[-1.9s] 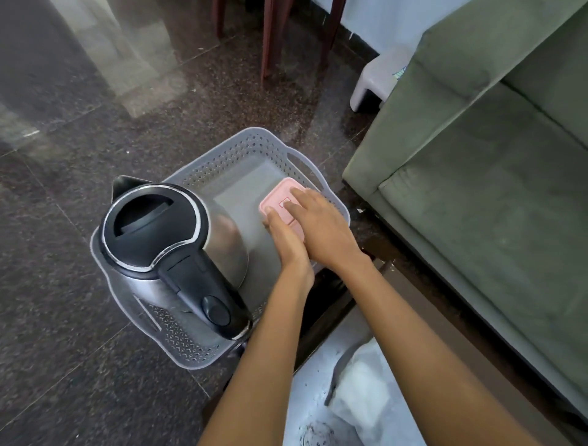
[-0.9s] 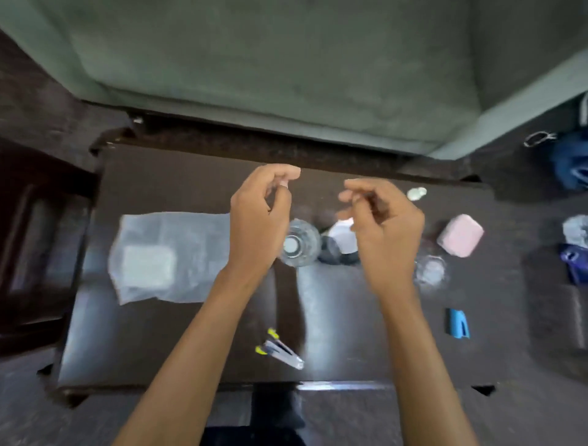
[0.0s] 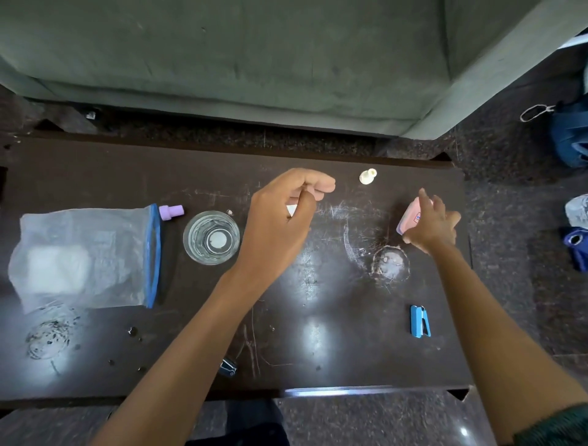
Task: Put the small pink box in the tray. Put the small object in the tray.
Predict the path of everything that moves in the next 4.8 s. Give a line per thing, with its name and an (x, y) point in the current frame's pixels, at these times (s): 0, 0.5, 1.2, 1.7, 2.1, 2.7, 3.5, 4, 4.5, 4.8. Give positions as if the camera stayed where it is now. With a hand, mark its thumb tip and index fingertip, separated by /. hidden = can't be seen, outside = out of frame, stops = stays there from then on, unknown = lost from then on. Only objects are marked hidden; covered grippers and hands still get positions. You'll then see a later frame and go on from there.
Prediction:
small pink box: (413, 216) (201, 128) outside outside outside stops
small purple bottle: (171, 211) (171, 211) (171, 211) (171, 211) (171, 211) (171, 211) (171, 211) (153, 191) (137, 161) (80, 161)
small white bottle: (367, 176) (367, 176) (367, 176) (367, 176) (367, 176) (367, 176) (367, 176) (363, 178) (347, 144) (148, 131)
left hand: (305, 190)/(333, 183) (195, 196)/(154, 105) outside outside outside outside (178, 224)/(174, 210) (158, 183)/(156, 179) (129, 146)/(136, 141) (65, 161)/(71, 131)
right hand: (406, 237)/(425, 190) (169, 149)/(246, 78) outside outside outside outside (315, 307)/(306, 306) (359, 191)/(365, 158) (336, 146)/(339, 137) (110, 130)/(109, 129)

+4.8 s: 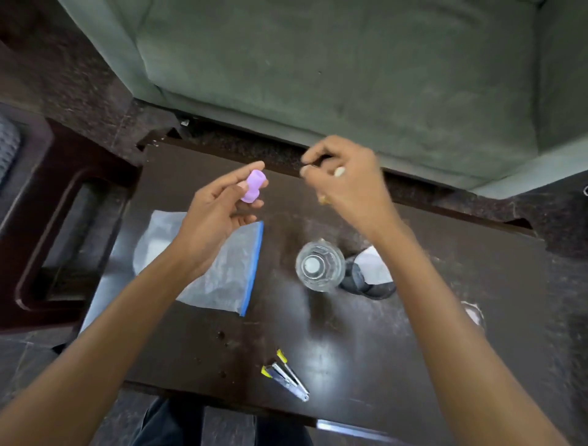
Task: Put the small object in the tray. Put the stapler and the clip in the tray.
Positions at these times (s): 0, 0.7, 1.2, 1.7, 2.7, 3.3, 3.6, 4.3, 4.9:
small purple bottle: (253, 186) outside outside outside outside hidden hidden hidden hidden
small white bottle: (334, 177) outside outside outside outside hidden hidden hidden hidden
metal clip with yellow tips: (287, 377) (287, 377) (287, 377) (287, 377) (287, 377) (287, 377) (287, 377) (325, 357) (229, 324)
blue stapler: (491, 387) (491, 387) (491, 387) (491, 387) (491, 387) (491, 387) (491, 387) (496, 382) (278, 365)
left hand: (246, 185)/(262, 162) outside outside outside outside (218, 310)/(234, 283) (279, 407)/(298, 369) (318, 370)/(322, 350) (233, 340)/(232, 313)
right hand: (303, 171)/(304, 171) outside outside outside outside (236, 247)/(230, 245) (320, 338)/(313, 332) (477, 391)/(488, 368) (262, 328)/(265, 345)

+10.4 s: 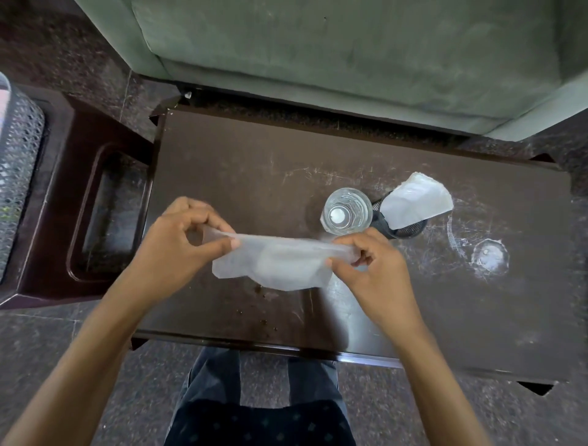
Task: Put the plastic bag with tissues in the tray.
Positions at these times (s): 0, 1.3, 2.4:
plastic zip bag with tissues: (280, 260) (241, 222) outside
left hand: (238, 238)/(234, 235) (222, 228)/(226, 206) outside
right hand: (327, 260)/(324, 244) (234, 210)/(234, 204) outside

